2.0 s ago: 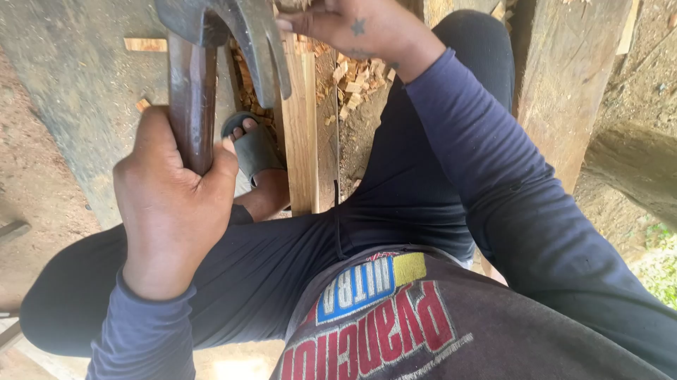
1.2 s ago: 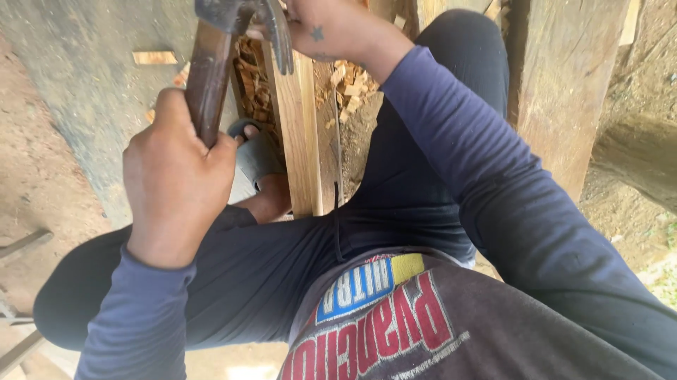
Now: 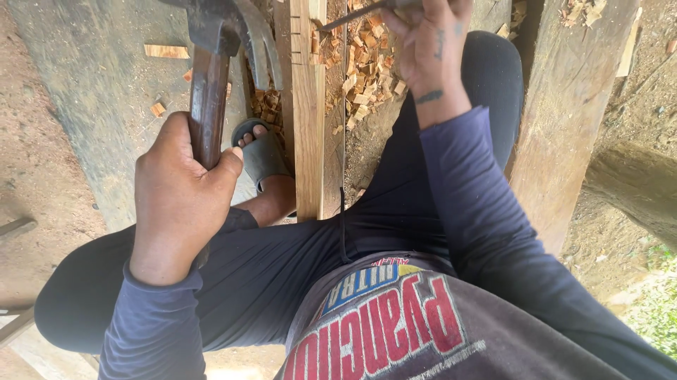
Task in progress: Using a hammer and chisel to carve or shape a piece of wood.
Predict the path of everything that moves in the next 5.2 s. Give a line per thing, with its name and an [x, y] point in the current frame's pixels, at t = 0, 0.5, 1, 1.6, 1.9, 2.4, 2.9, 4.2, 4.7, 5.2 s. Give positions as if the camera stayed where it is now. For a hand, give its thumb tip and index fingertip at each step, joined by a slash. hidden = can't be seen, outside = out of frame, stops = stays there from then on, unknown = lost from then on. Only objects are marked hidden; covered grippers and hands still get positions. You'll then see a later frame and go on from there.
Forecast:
claw hammer with dark handle: [208, 100] [227, 95] [238, 93] [249, 97] [248, 100] [232, 118] [237, 120] [208, 130] [257, 112] [239, 123]
wood-handled chisel: [389, 4] [397, 26] [393, 26] [403, 15] [422, 2] [432, 32] [408, 17] [320, 36] hidden hidden
left hand: [236, 148]/[209, 146] [249, 144]/[221, 137] [250, 143]/[228, 132] [256, 149]/[227, 140] [255, 152]/[230, 144] [245, 172]/[221, 157] [248, 173]/[226, 160] [242, 177]/[211, 173] [283, 152]/[247, 140] [268, 164]/[238, 153]
right hand: outside [421, 10]/[420, 7] [423, 12]/[427, 15] [414, 2]/[422, 3] outside [464, 20]/[445, 15] outside [312, 66]/[306, 20] [316, 56]/[312, 41] unknown

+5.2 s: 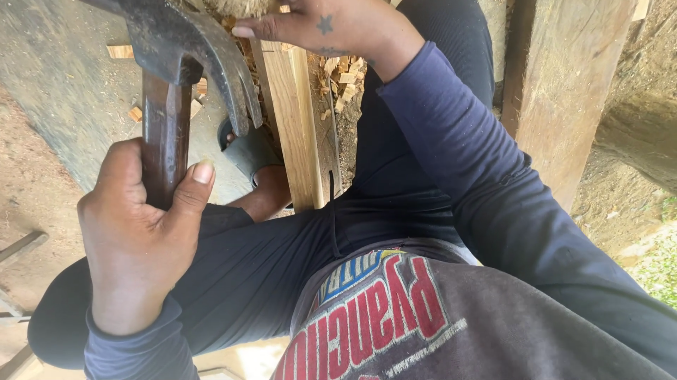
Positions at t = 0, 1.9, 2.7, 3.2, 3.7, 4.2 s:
claw hammer with dark handle: [166, 127] [184, 75] [207, 85] [172, 125] [167, 132] [200, 116]
left hand: [207, 168]/[174, 159] [233, 107]/[195, 98] [235, 115]/[201, 111] [207, 154]/[183, 149] [205, 159]/[182, 146] [235, 151]/[191, 130]

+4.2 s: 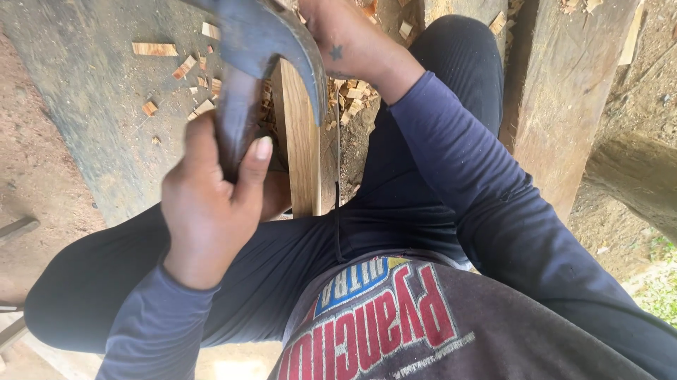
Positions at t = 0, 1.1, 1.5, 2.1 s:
claw hammer with dark handle: [239, 111] [184, 126] [199, 123] [203, 115]
wood-handled chisel: hidden [311, 18] [295, 28] hidden
left hand: [266, 145]/[228, 123] [218, 152]/[202, 144] [228, 152]/[207, 137] [233, 147]/[212, 135]
right hand: [280, 60]/[276, 27] [295, 48]/[286, 3] [285, 54]/[273, 22] [270, 58]/[272, 35]

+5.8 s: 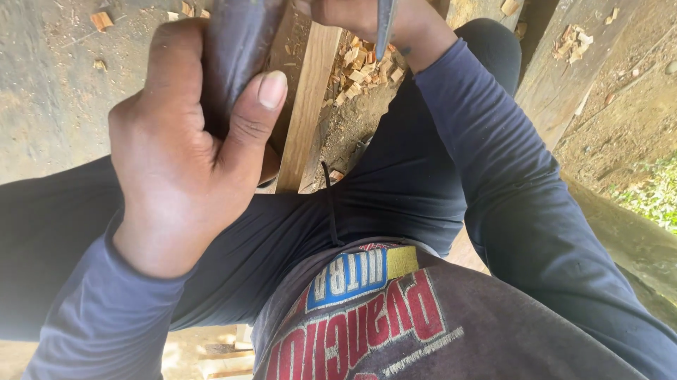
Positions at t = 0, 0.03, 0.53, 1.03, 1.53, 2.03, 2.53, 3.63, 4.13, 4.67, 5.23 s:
claw hammer with dark handle: [238, 53] [242, 52] [259, 42] [270, 60] [240, 49] [240, 48] [277, 51] [164, 45] [165, 94] [167, 90] [243, 104]
wood-handled chisel: hidden hidden hidden hidden [345, 4] outside outside [297, 48] [277, 43] [282, 42] [287, 38]
left hand: [269, 81]/[227, 54] [278, 80]/[232, 57] [292, 71]/[240, 55] [288, 102]/[253, 90] [266, 85]/[234, 80] [266, 85]/[233, 86] [289, 94]/[253, 90] [175, 43]/[179, 62] [180, 87]/[177, 105] [193, 91]/[175, 103] [280, 132]/[240, 128]

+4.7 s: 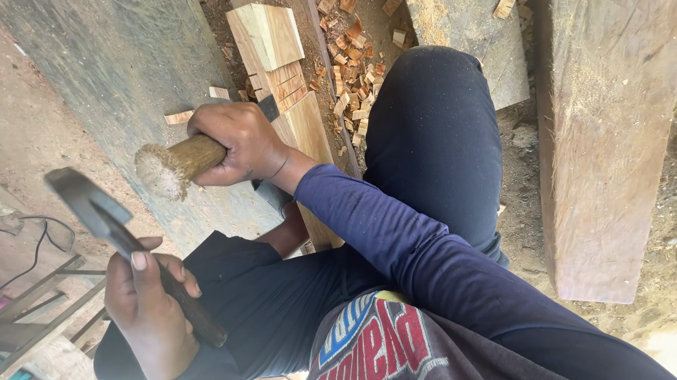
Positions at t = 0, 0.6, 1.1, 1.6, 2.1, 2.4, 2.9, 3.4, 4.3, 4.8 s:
claw hammer with dark handle: [133, 250] [169, 243] [167, 244] [163, 258] [178, 242] [190, 242] [200, 220] [202, 219] [173, 235] [165, 240]
wood-handled chisel: [213, 145] [214, 138] [218, 135] [221, 131] [222, 127] [218, 123] [223, 120] [227, 118] [303, 40] [240, 111]
left hand: [139, 250]/[157, 242] [200, 253]/[191, 248] [199, 250]/[192, 248] [200, 257]/[192, 252] [211, 249]/[205, 253] [214, 253]/[204, 248] [216, 243]/[209, 240] [230, 233]/[221, 243] [183, 239]/[202, 248] [178, 252]/[197, 252]
right hand: [187, 172]/[197, 136] [191, 168]/[197, 131] [194, 165]/[201, 127] [201, 158]/[206, 123] [201, 156]/[208, 121] [199, 152]/[207, 119] [199, 148]/[213, 116] [201, 145]/[214, 113] [272, 28]/[283, 36] [214, 130]/[231, 83]

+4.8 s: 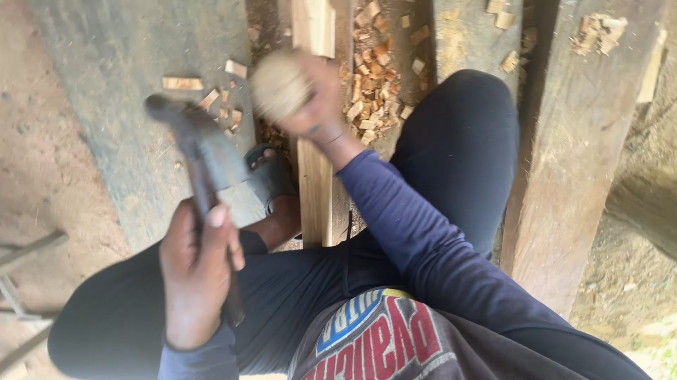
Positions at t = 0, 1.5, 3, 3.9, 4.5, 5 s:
claw hammer with dark handle: [204, 195] [212, 201] [241, 194] [247, 206] [262, 185] [248, 187]
wood-handled chisel: [291, 90] [290, 115] [293, 109] [293, 111] [292, 101] [286, 103]
left hand: [219, 208]/[229, 215] [235, 212]/[222, 200] [273, 205]/[247, 213] [279, 205]/[256, 210] [277, 201]/[260, 204] [274, 199]/[259, 210]
right hand: [262, 101]/[288, 62] [259, 128]/[279, 106] [262, 122]/[288, 96] [264, 124]/[286, 95] [259, 124]/[285, 95] [255, 118]/[280, 93]

